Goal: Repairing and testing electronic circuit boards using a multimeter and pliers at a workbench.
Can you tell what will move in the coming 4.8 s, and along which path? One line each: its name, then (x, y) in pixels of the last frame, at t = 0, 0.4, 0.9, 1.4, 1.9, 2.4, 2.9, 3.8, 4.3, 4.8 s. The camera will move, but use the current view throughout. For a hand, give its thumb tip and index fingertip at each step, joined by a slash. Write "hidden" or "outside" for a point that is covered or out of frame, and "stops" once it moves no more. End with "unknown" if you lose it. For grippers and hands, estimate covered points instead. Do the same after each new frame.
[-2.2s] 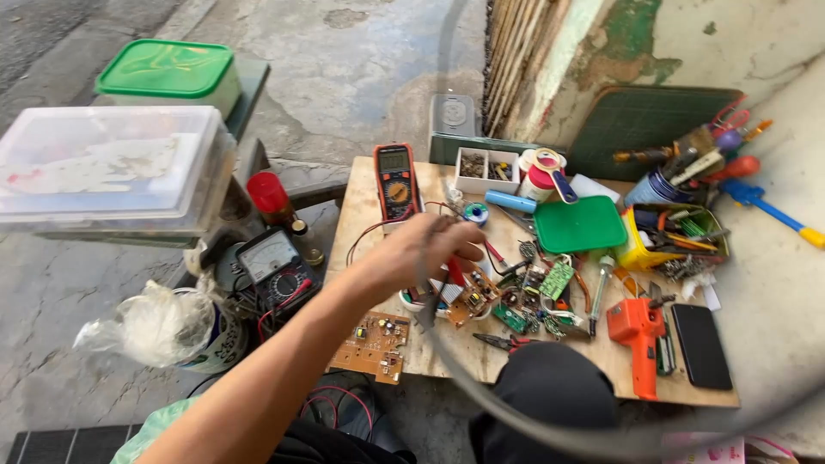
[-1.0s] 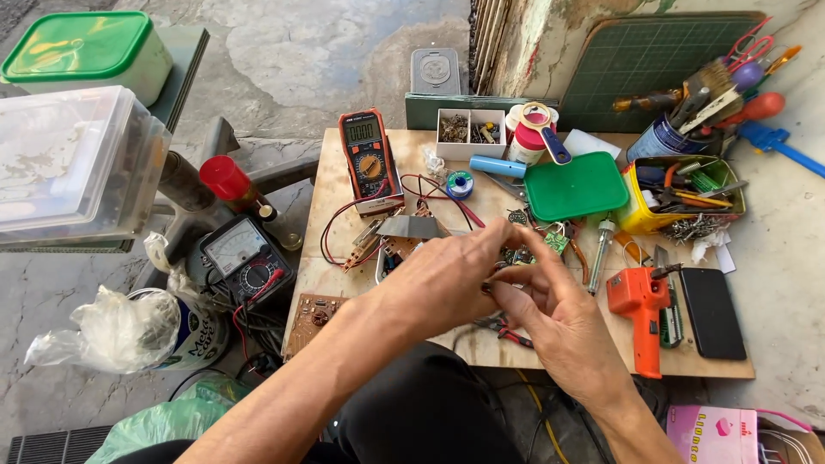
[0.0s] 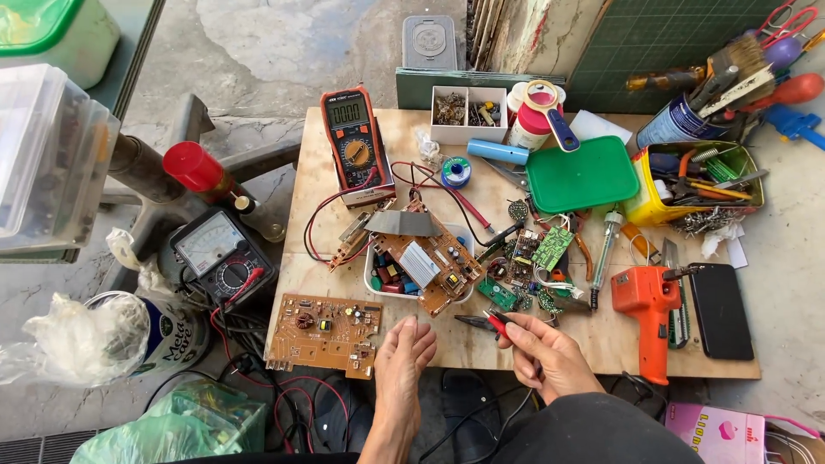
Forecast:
brown circuit board with silver heatsink: (428, 262) (426, 263) (419, 264) (426, 264) (431, 265) (426, 266) (418, 265) (402, 263) (385, 251) (390, 250)
black power cord with red and black alligator clips: (505, 327) (506, 327) (507, 328) (509, 329) (504, 331) (504, 330) (502, 330) (521, 302) (492, 267) (498, 269)
left hand: (410, 319)/(413, 316) (433, 310)/(428, 307) (437, 308)/(426, 304) (425, 297)/(424, 298) (417, 297)/(425, 299) (419, 310)/(421, 309) (428, 311)/(430, 306) (432, 286)/(438, 289) (446, 248)/(451, 256) (439, 236)/(447, 247)
right hand: (514, 331)/(503, 317) (514, 331)/(507, 319) (514, 333)/(513, 321) (513, 332)/(513, 319) (505, 334)/(493, 318) (505, 335)/(493, 319) (503, 336)/(491, 320) (514, 312)/(511, 293) (487, 273)/(484, 261) (496, 274)/(492, 271)

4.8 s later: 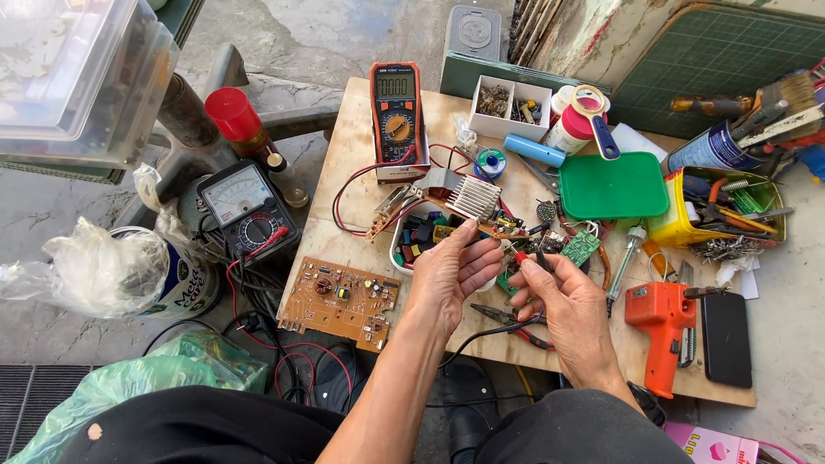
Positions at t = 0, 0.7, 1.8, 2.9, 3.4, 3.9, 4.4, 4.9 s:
brown circuit board with silver heatsink: (474, 206) (472, 216) (473, 221) (470, 224) (468, 227) (467, 224) (467, 225) (469, 208)
black power cord with red and black alligator clips: (528, 260) (519, 268) (514, 274) (511, 277) (508, 278) (505, 273) (505, 272) (518, 249)
left hand: (475, 220)/(478, 233) (471, 234)/(475, 242) (469, 243)/(473, 249) (465, 249)/(470, 252) (461, 254)/(469, 257) (457, 240)/(462, 251) (443, 208)/(450, 219) (448, 198)/(455, 209)
right hand: (527, 265)/(522, 262) (515, 271)/(513, 273) (507, 276)/(509, 278) (503, 277)/(503, 284) (501, 280)/(499, 285) (497, 275)/(496, 272) (499, 277)/(497, 270) (513, 252)/(506, 247)

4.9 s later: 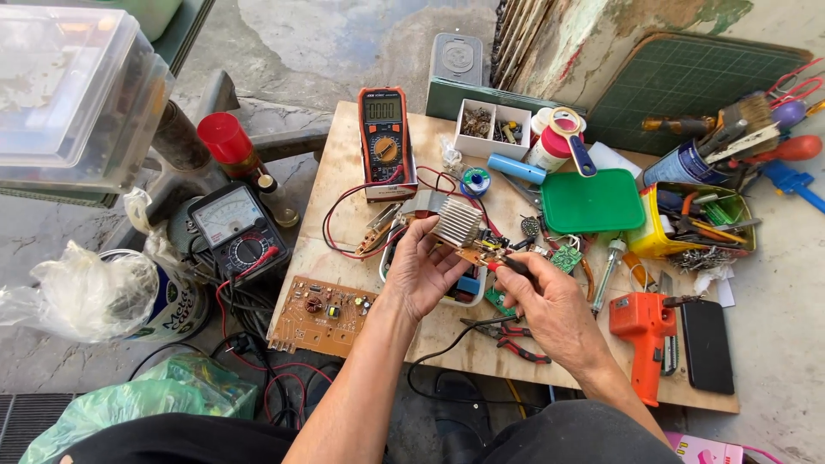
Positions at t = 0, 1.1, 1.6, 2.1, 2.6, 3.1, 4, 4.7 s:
brown circuit board with silver heatsink: (458, 228) (456, 220) (446, 193) (440, 220) (443, 220) (440, 232) (436, 228) (436, 227)
black power cord with red and black alligator clips: (505, 267) (505, 272) (529, 259) (517, 263) (526, 264) (527, 265) (531, 276) (534, 276)
small display circuit board with grey ribbon cable: (382, 223) (380, 226) (345, 194) (361, 234) (359, 234) (347, 249) (333, 235) (335, 234)
left hand: (437, 219)/(444, 229) (422, 188)/(443, 185) (402, 172)/(423, 146) (417, 221)/(423, 217) (419, 226)/(380, 214) (428, 227)/(394, 214) (428, 232)/(383, 204) (422, 230)/(388, 202)
right hand: (501, 270)/(494, 265) (502, 284)/(503, 271) (528, 272)/(524, 251) (522, 267)/(509, 265) (532, 266)/(521, 274) (537, 265)/(521, 265) (542, 286)/(556, 270) (543, 267)/(537, 250)

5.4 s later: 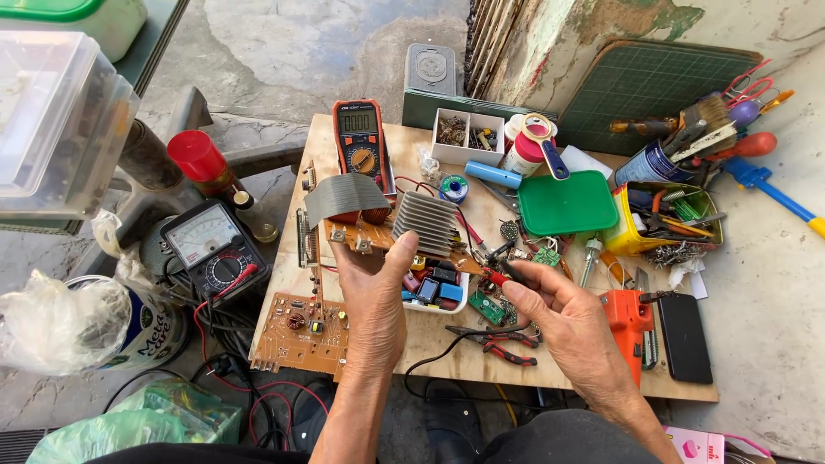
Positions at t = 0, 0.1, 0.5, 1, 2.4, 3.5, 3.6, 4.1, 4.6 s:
brown circuit board with silver heatsink: (418, 232) (417, 232) (409, 241) (419, 242) (403, 242) (416, 251) (410, 253) (406, 254) (413, 256)
black power cord with red and black alligator clips: (503, 278) (504, 279) (506, 291) (515, 281) (511, 297) (505, 287) (506, 284) (487, 283) (481, 288)
small display circuit board with grey ribbon cable: (307, 237) (303, 234) (291, 242) (305, 260) (301, 262) (314, 282) (323, 291) (311, 281) (323, 284)
left hand: (408, 239)/(359, 203) (409, 239)/(362, 204) (367, 237)/(382, 207) (391, 246)/(394, 228) (375, 247)/(382, 236) (381, 245)/(377, 240) (381, 249)/(382, 244) (390, 247)/(356, 243) (406, 251)/(375, 238)
right hand: (510, 290)/(508, 265) (510, 290)/(505, 279) (508, 304)/(512, 291) (511, 293)/(520, 295) (508, 312)/(519, 303) (508, 291)/(511, 276) (525, 287)/(528, 269) (485, 309)/(486, 287) (481, 303)/(481, 291)

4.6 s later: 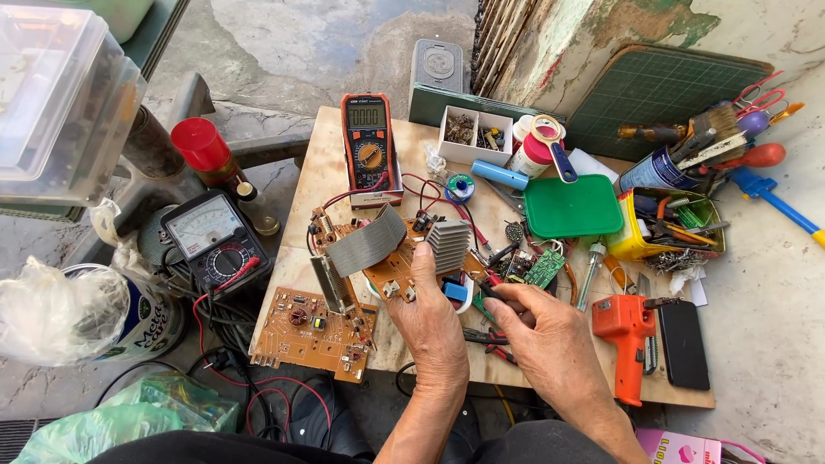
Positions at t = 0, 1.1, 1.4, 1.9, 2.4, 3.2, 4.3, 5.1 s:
brown circuit board with silver heatsink: (423, 255) (432, 262) (432, 263) (417, 249) (331, 265) (420, 276) (415, 271) (417, 269)
black power cord with red and black alligator clips: (490, 290) (500, 290) (500, 289) (487, 296) (387, 345) (442, 340) (446, 327) (446, 327)
small display circuit board with grey ribbon cable: (330, 281) (342, 289) (345, 290) (328, 265) (250, 264) (350, 263) (338, 245) (372, 189)
left hand: (417, 250)/(384, 236) (440, 268)/(408, 250) (443, 270)/(406, 250) (383, 245)/(376, 228) (304, 255)/(316, 241) (398, 266)/(401, 267) (350, 269)/(325, 251) (363, 190)/(348, 180)
right hand: (489, 305)/(489, 293) (489, 304)/(497, 310) (490, 302)/(499, 310) (524, 316)/(512, 294) (488, 337)/(477, 334) (472, 339)/(463, 336) (443, 294)/(442, 262) (449, 287)/(446, 265)

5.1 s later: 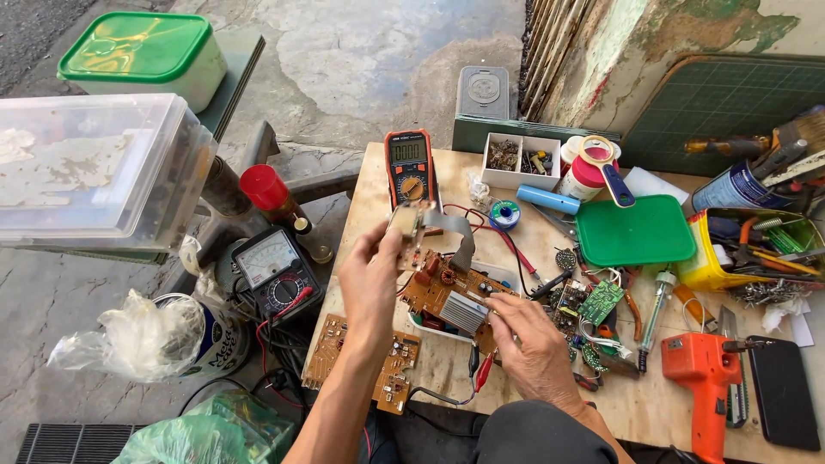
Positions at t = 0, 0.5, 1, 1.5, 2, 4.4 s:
brown circuit board with silver heatsink: (458, 303) (459, 303) (464, 306) (467, 311) (483, 298) (443, 295)
small display circuit board with grey ribbon cable: (410, 228) (465, 205) (497, 193) (446, 209) (416, 258) (396, 271)
left hand: (399, 231)/(388, 219) (423, 188)/(425, 181) (410, 294)/(412, 291) (408, 301)/(415, 301) (410, 302)/(415, 306) (514, 355)/(524, 344)
right hand: (491, 322)/(488, 299) (491, 218)/(488, 195) (530, 204)/(525, 193) (468, 226)/(460, 210) (379, 295)/(378, 276) outside

